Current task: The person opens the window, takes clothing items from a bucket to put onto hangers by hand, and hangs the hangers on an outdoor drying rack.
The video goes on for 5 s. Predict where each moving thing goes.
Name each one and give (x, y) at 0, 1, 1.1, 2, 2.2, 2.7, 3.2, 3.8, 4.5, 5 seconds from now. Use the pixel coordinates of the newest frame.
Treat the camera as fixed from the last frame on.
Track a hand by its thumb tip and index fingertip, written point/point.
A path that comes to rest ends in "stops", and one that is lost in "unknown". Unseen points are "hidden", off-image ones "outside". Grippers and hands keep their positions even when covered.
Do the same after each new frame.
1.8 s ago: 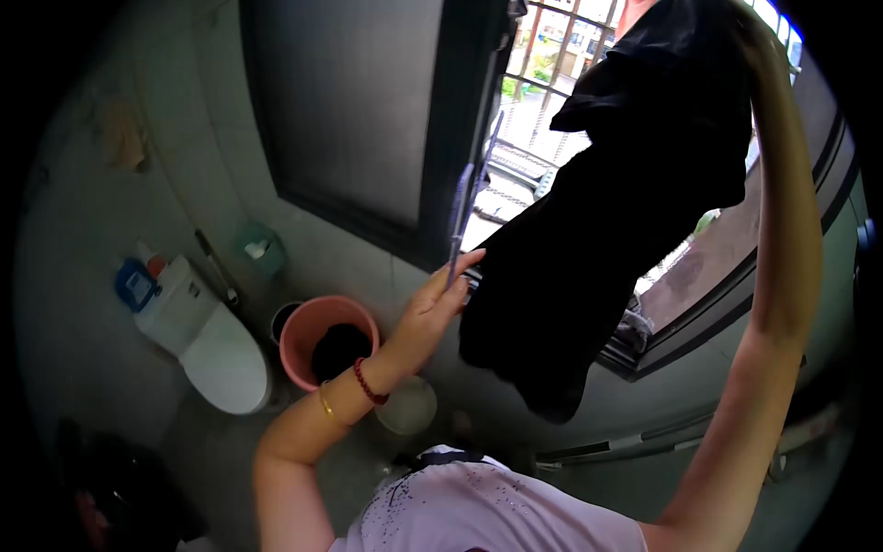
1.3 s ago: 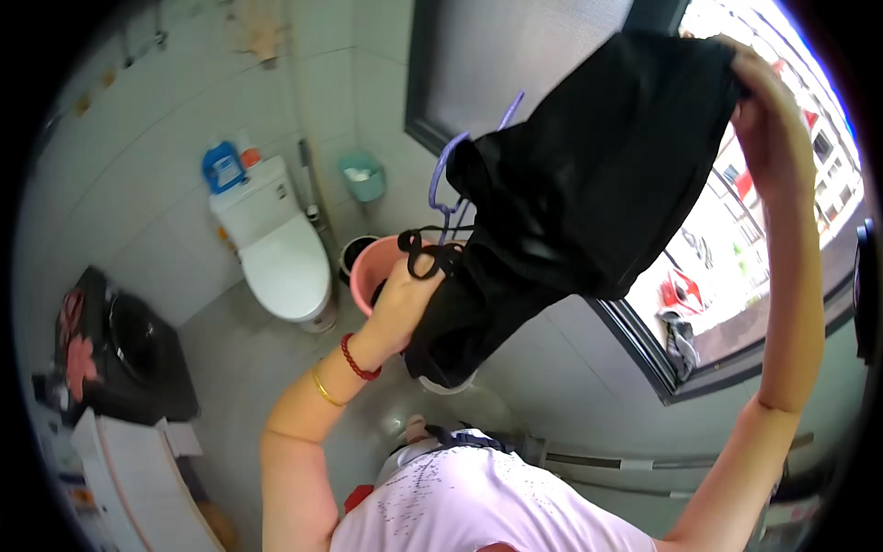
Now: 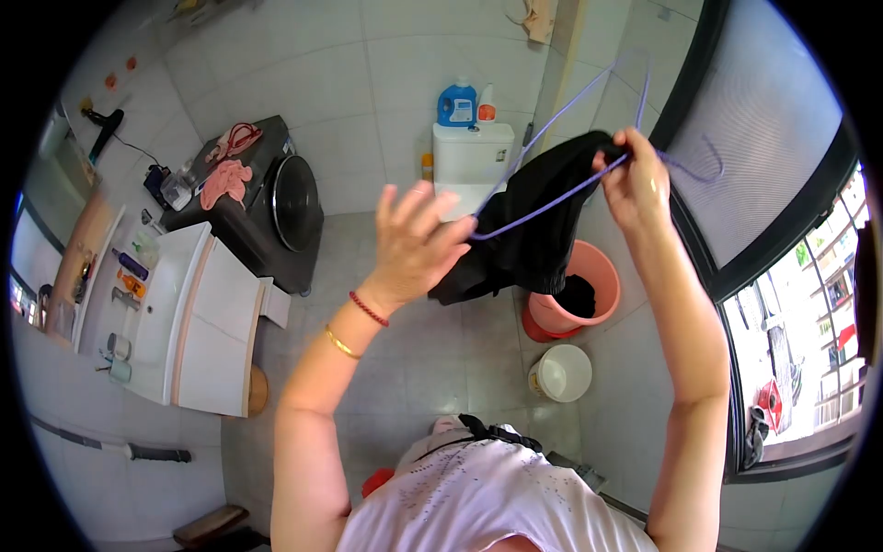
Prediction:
black drawstring shorts: (524, 228) (624, 302) (622, 303) (557, 312) (555, 319) (541, 317) (562, 314) (528, 333) (542, 341) (532, 357)
purple hanger: (586, 159) (725, 218) (724, 222) (625, 281) (628, 255) (595, 271) (592, 257) (587, 268) (576, 263) (571, 270)
left hand: (465, 244)/(465, 211) (513, 258)/(526, 244) (523, 249)/(535, 228) (598, 132)/(617, 151) (592, 114)/(612, 134) (556, 111)/(581, 130) (549, 106)/(571, 124) (545, 106)/(560, 125) (542, 112)/(546, 131) (577, 132)/(580, 159)
right hand: (628, 128)/(617, 138) (765, 202)/(756, 208) (759, 206)/(751, 214) (641, 249)/(629, 254) (633, 253)/(625, 242) (577, 259)/(572, 243) (593, 261)/(587, 250) (570, 274)/(565, 263) (576, 273)/(569, 263) (552, 275)/(547, 265)

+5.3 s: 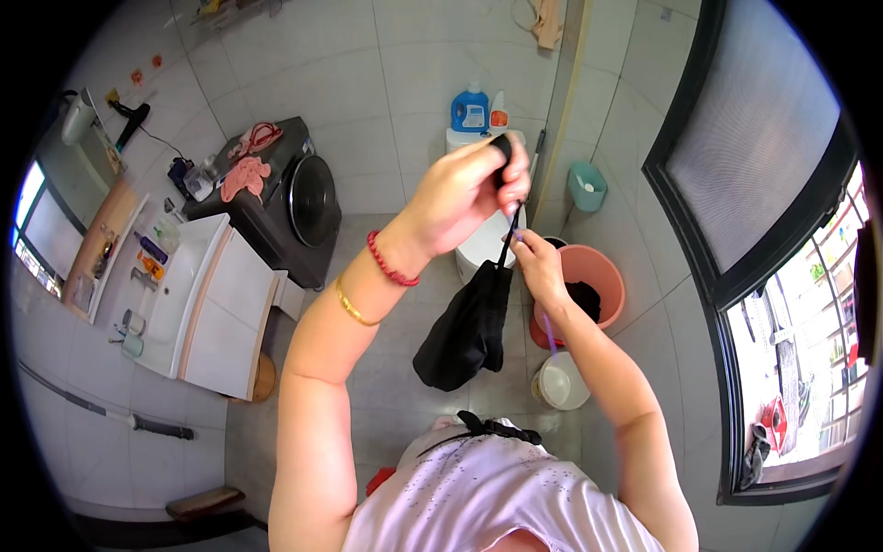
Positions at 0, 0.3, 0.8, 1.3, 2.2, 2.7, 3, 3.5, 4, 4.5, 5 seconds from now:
black drawstring shorts: (465, 331) (481, 340) (476, 342) (481, 342) (475, 351) (470, 377) (481, 362) (534, 297) (518, 352) (530, 361) (542, 311)
purple hanger: (541, 304) (578, 258) (583, 267) (588, 230) (594, 242) (593, 251) (607, 283) (624, 264) (606, 260) (616, 281) (665, 285)
left hand: (504, 145)/(502, 174) (448, 152)/(451, 166) (502, 192)/(507, 211) (485, 194)/(496, 207) (487, 208)/(492, 224) (525, 214)/(523, 238) (474, 195)/(482, 213) (519, 287)/(518, 298) (550, 283)/(550, 279) (533, 356)/(537, 335) (519, 273)/(521, 281)
right hand: (516, 242)/(509, 240) (510, 269)/(506, 260) (536, 275)/(534, 272) (529, 281)/(530, 273) (534, 306)/(531, 298) (538, 307)/(535, 302) (556, 291)/(552, 293) (591, 242)/(589, 237) (612, 221)/(605, 217) (643, 221)/(635, 222) (652, 247)/(657, 246)

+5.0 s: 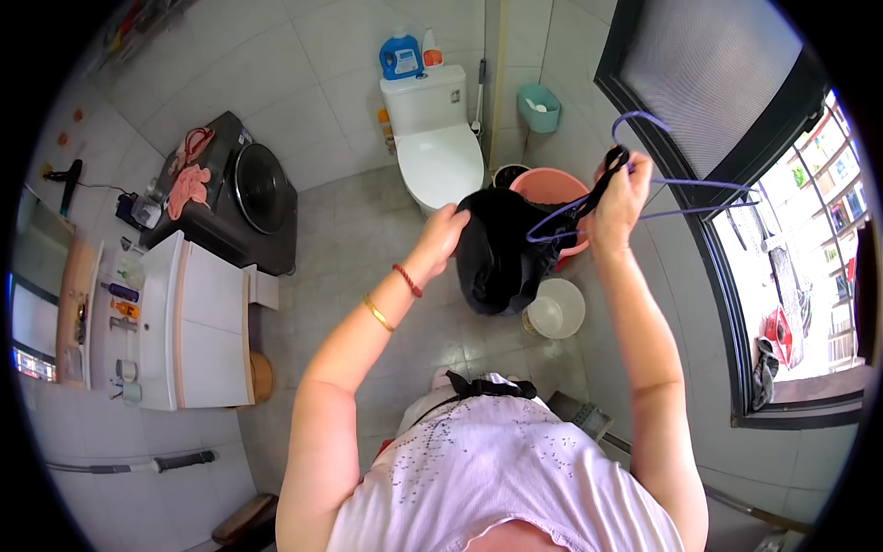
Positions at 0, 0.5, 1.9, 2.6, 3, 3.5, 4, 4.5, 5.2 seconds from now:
black drawstring shorts: (499, 251) (514, 264) (479, 265) (490, 252) (421, 262) (436, 276) (485, 272) (448, 278) (515, 263)
purple hanger: (637, 200) (608, 213) (511, 195) (537, 189) (542, 186) (473, 214) (498, 227) (480, 232) (517, 197)
left hand: (468, 213)/(472, 221) (531, 227)/(531, 196) (425, 214)/(426, 201) (443, 224)/(456, 198) (444, 207)/(456, 190) (382, 234)/(390, 220) (419, 243)/(428, 232) (404, 234)/(405, 223) (430, 196)/(438, 158)
right hand: (615, 158)/(620, 157) (599, 171)/(598, 175) (593, 224)/(589, 218) (629, 224)/(639, 193) (502, 292)/(507, 262) (545, 258)/(535, 249) (579, 232)/(575, 228) (549, 265)/(559, 261) (587, 250)/(595, 244)

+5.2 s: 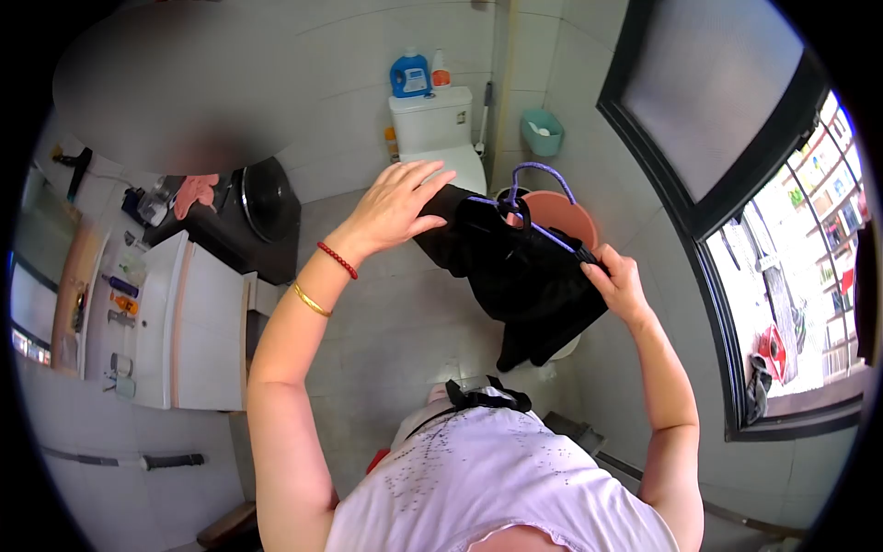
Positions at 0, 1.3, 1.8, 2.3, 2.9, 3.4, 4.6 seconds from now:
black drawstring shorts: (517, 276) hidden (855, 305) hidden hidden hidden hidden
right hand: (584, 265)/(592, 260) (825, 349)/(824, 340) unknown

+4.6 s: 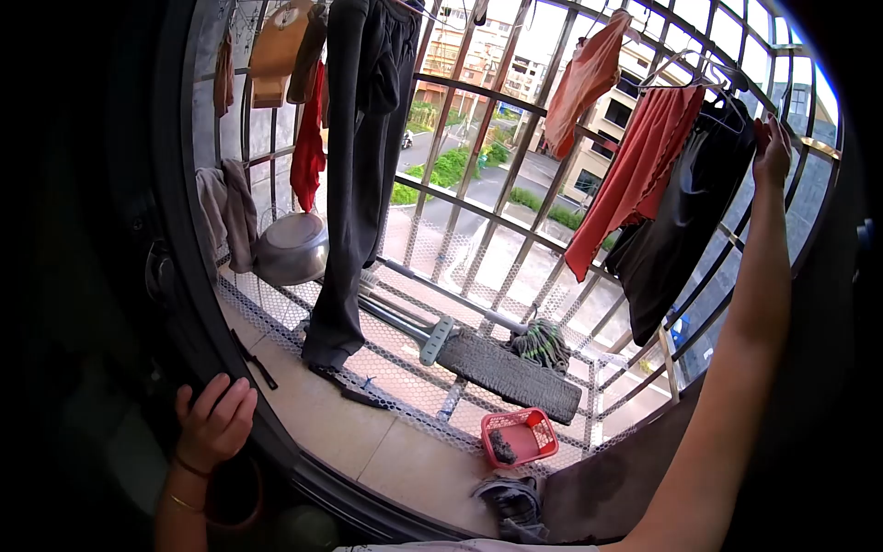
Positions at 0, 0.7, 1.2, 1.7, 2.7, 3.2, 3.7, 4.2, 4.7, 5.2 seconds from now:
black pants: hidden (245, 485) (245, 485) (247, 483) (97, 512) outside hidden hidden hidden hidden
white hanger: hidden hidden (375, 536) (272, 507) (162, 445) hidden hidden hidden hidden hidden
left hand: (242, 403)/(249, 397) (162, 442)/(160, 436) (240, 498)/(222, 481) (264, 494)/(259, 492) unknown
right hand: (773, 117)/(768, 113) (481, 363)/(490, 361) (366, 503)/(368, 483) (284, 532)/(287, 527) (194, 531)/(191, 502) unknown

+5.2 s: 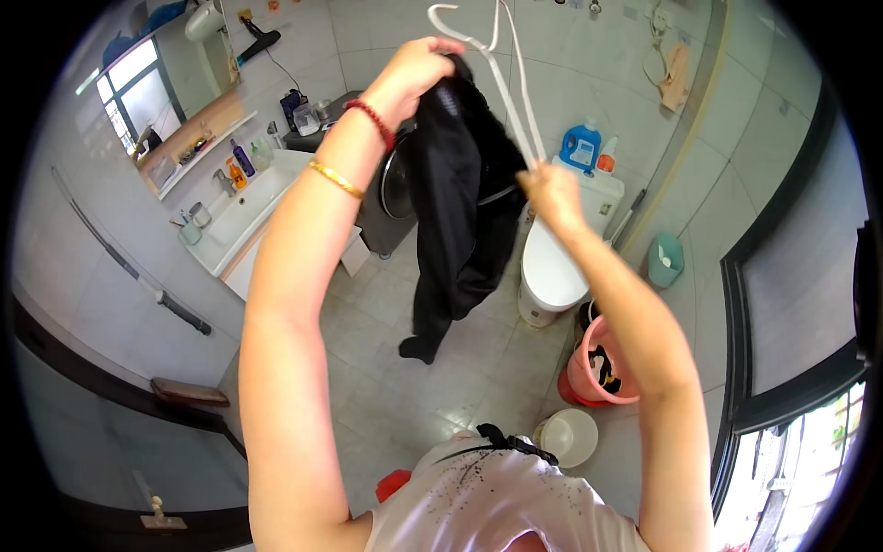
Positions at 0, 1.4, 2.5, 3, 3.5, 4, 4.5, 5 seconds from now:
black pants: (462, 193) (541, 290) (512, 273) (594, 312) (614, 283) (585, 294) (569, 291) (577, 299)
white hanger: (508, 83) (586, 212) (598, 300) (658, 276) (705, 262) (678, 238) (612, 228) (637, 231)
left hand: (447, 73)/(460, 57) (517, 176)/(524, 176) (556, 175)/(535, 185) (643, 218)/(641, 207) (699, 229)/(687, 214) (661, 203)/(653, 186) (589, 190)/(575, 179) (596, 203)/(594, 189)
right hand: (523, 171)/(532, 171) (650, 288)/(647, 282) (644, 391)/(624, 405) (689, 371)/(665, 385) (715, 378)/(699, 370) (671, 336)/(669, 325) (703, 304)/(695, 284) (701, 296)/(693, 287)

